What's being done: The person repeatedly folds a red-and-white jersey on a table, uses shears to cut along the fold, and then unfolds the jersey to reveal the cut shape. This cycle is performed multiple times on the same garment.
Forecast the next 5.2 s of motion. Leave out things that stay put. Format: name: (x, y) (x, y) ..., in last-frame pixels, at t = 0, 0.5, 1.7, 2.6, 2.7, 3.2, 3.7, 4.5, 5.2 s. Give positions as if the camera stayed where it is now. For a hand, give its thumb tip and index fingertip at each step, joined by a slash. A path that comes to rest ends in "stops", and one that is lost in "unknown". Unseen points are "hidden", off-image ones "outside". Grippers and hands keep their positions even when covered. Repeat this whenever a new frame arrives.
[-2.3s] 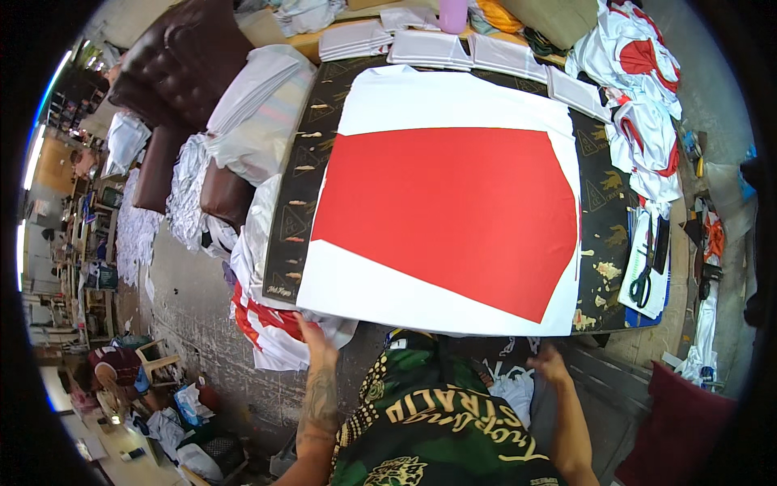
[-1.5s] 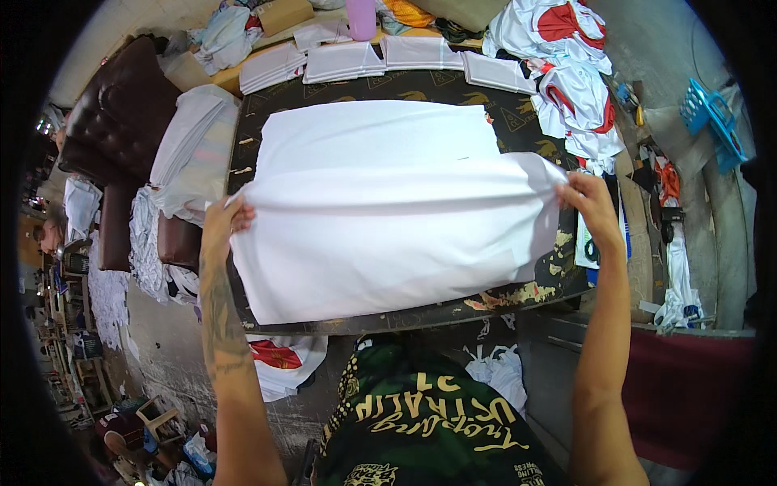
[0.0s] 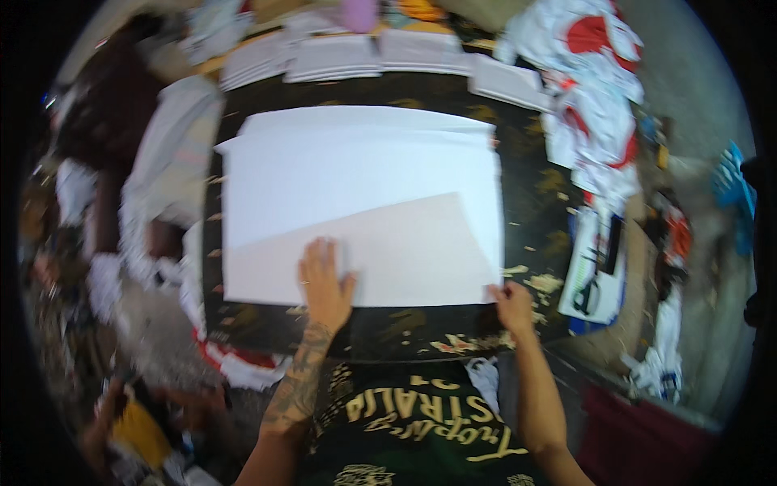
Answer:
red-and-white jersey panel: (364, 219) (368, 228) (376, 230) (364, 231) (369, 230) stops
red-and-white jersey panel: (597, 134) (597, 134) (597, 134) (597, 134) (597, 134) (597, 134) (588, 127) hidden (431, 469)
left hand: (354, 278)/(333, 249) (268, 263)/(252, 245) (361, 304)/(352, 275) (261, 311)/(247, 309) (257, 306)/(238, 300) (367, 288)/(357, 267) (366, 284)/(362, 266) (694, 198)/(697, 147) (432, 466)/(445, 447)
right hand: (495, 288)/(504, 292) (487, 246)/(490, 223) (512, 312)/(518, 314) (479, 306)/(480, 286) (478, 309)/(482, 290) (536, 271)/(541, 271) (608, 134)/(612, 134) unknown

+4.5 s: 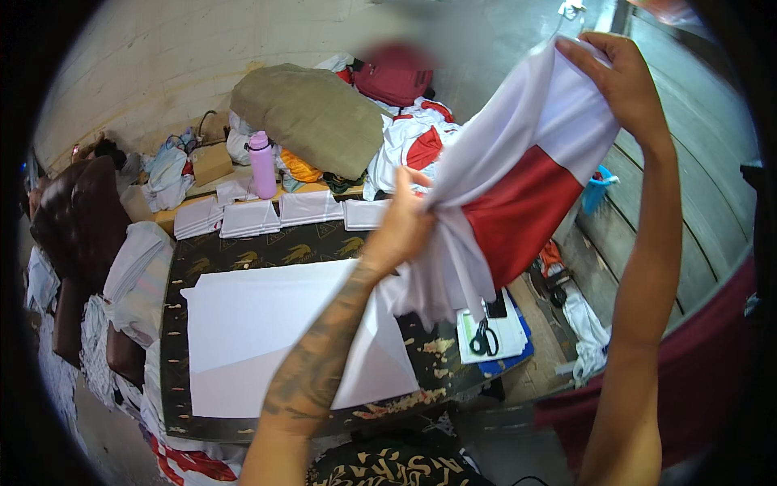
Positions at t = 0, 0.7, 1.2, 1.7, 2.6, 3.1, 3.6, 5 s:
red-and-white jersey panel: (510, 194) (323, 445) (282, 477) (290, 455) (283, 431) (273, 344) (277, 351) (254, 401)
left hand: (443, 207)/(429, 179) (286, 360)/(274, 313) (164, 460)/(136, 433) (143, 440)/(135, 423) (137, 421)/(133, 409) (135, 287)/(127, 282) (196, 288)/(191, 277) outside
right hand: (559, 39)/(569, 53) (457, 336)/(451, 298) (382, 443)/(371, 435) (450, 405)/(439, 400) (451, 383)/(434, 379) (414, 233)/(418, 234) (380, 265)/(387, 260) (440, 392)/(443, 381)

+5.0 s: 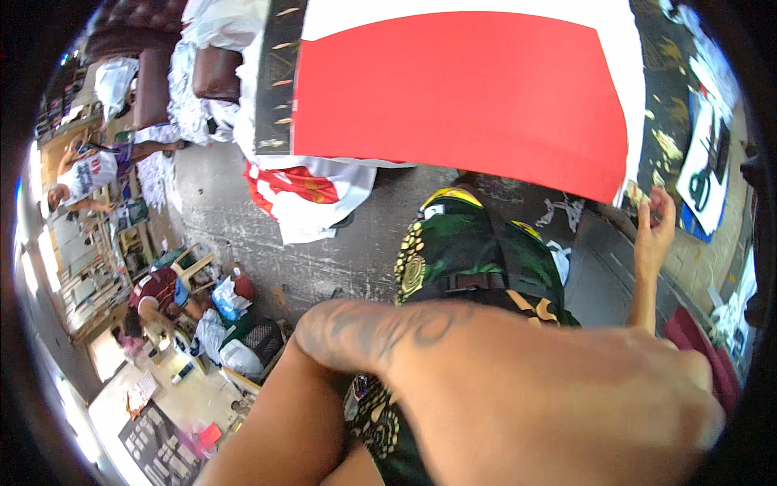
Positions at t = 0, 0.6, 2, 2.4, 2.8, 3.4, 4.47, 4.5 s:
red-and-white jersey panel: (455, 85) (463, 87) (484, 53) (484, 52) (482, 13) (490, 35) (469, 34) (471, 36)
left hand: outside (372, 169)/(394, 165) outside outside (522, 13)/outside (466, 92)/(438, 54) (299, 120)/(294, 120) (301, 121)/(296, 121)
right hand: (643, 202)/(651, 191) (557, 206)/(562, 197) (650, 32)/(653, 52) (629, 15)/(636, 33) (623, 119)/(630, 121) (610, 161)/(617, 171) (658, 176)/(659, 186) (653, 175)/(654, 184)

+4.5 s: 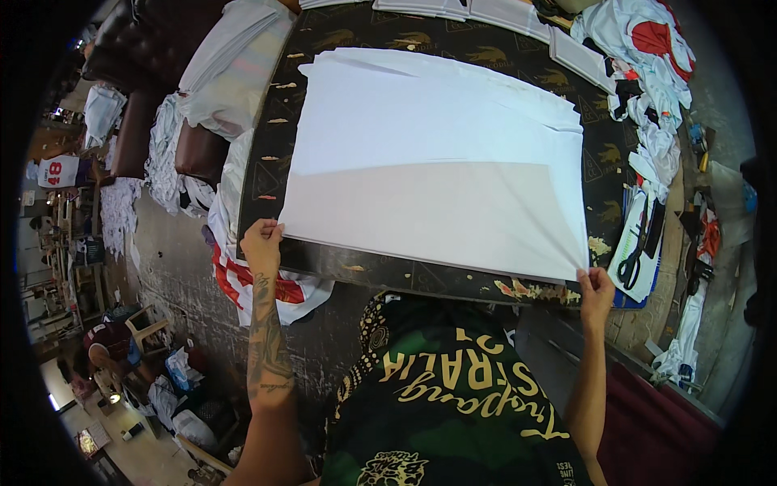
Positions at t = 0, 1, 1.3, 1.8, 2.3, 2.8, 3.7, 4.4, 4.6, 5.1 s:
red-and-white jersey panel: (435, 170) (490, 166) (495, 154) (466, 167) (437, 164) (420, 165) (411, 166) (422, 156) (425, 153) (454, 165)
left hand: (279, 225)/(274, 224) (552, 135)/(554, 139) (534, 226)/(537, 209) (393, 256)/(399, 250) (340, 238)/(332, 221) (296, 225)/(289, 229) (280, 226)/(275, 230) (336, 161)/(332, 140) (328, 143)/(318, 118) (502, 271)/(509, 258)
right hand: (582, 269)/(583, 276) (555, 282)/(559, 292) (562, 244)/(569, 261) (554, 273)/(556, 285) (562, 273)/(565, 281) (509, 258)/(505, 273) (517, 259)/(515, 275) (510, 181)/(501, 158) (533, 182)/(533, 167) (611, 276)/(627, 269)

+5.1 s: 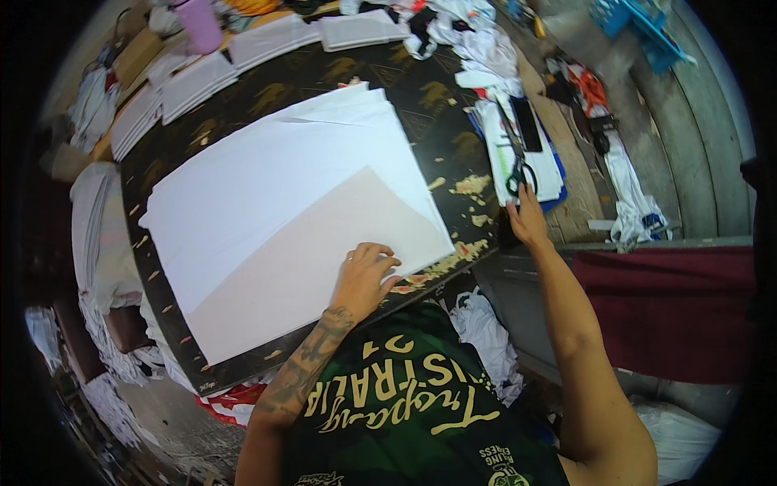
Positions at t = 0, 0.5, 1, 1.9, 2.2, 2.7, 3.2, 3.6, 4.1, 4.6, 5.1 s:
red-and-white jersey panel: (291, 225) (326, 208) (334, 205) (333, 212) (322, 217) (306, 211) (298, 217) (295, 221) (298, 222) (290, 233) (281, 243)
large dark-handled shears: (517, 156) (528, 170) (474, 301) (465, 268) (454, 247) (423, 229) (412, 206) (407, 150) (398, 151) (357, 177) (315, 203)
left hand: (394, 280)/(392, 264) (407, 271)/(404, 268) (421, 275)/(426, 260) (420, 279)/(426, 266) (421, 280)/(428, 267) (423, 286)/(427, 273) (425, 273)/(425, 264) (391, 220)/(377, 198) (394, 221)/(380, 201) (402, 216)/(385, 197) (406, 209)/(390, 189)
right hand: (514, 198)/(526, 180) (512, 197)/(517, 198) (473, 347)/(471, 335) (472, 315)/(496, 309) (469, 297)/(495, 288) (431, 281)/(461, 281) (424, 247)/(452, 259) (449, 162)/(447, 152) (438, 155)/(438, 126) (397, 182)/(400, 151) (352, 207)/(358, 168)

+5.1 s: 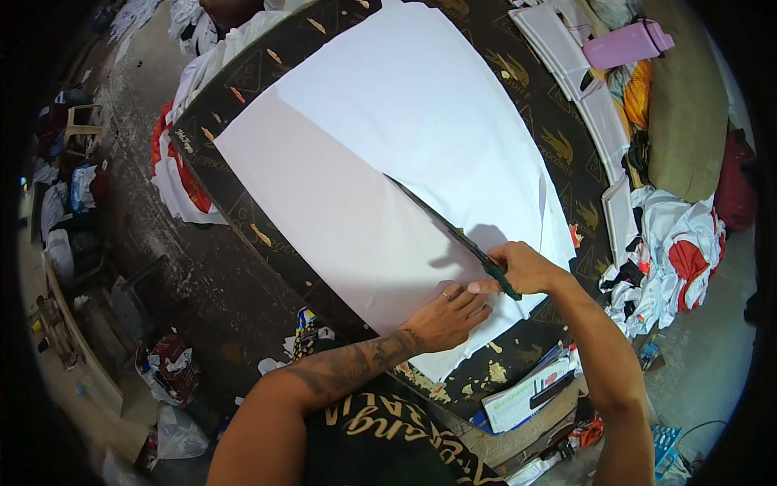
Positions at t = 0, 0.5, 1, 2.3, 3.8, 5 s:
red-and-white jersey panel: (395, 188) (391, 187) (407, 183) (385, 238) (342, 183) (640, 232)
large dark-handled shears: (461, 237) (429, 206) (382, 177) (534, 371) stops
left hand: (468, 326)/(485, 307) (472, 331)/(488, 305) (473, 333)/(490, 312) (430, 393)/(441, 381) (290, 183)/(265, 165) (525, 194)/(539, 158)
right hand: (468, 285)/(505, 274) (426, 254)/(469, 243) (372, 222)/(422, 211) (524, 390)/(536, 381) (450, 210)/(465, 189) (609, 277)/(617, 278)

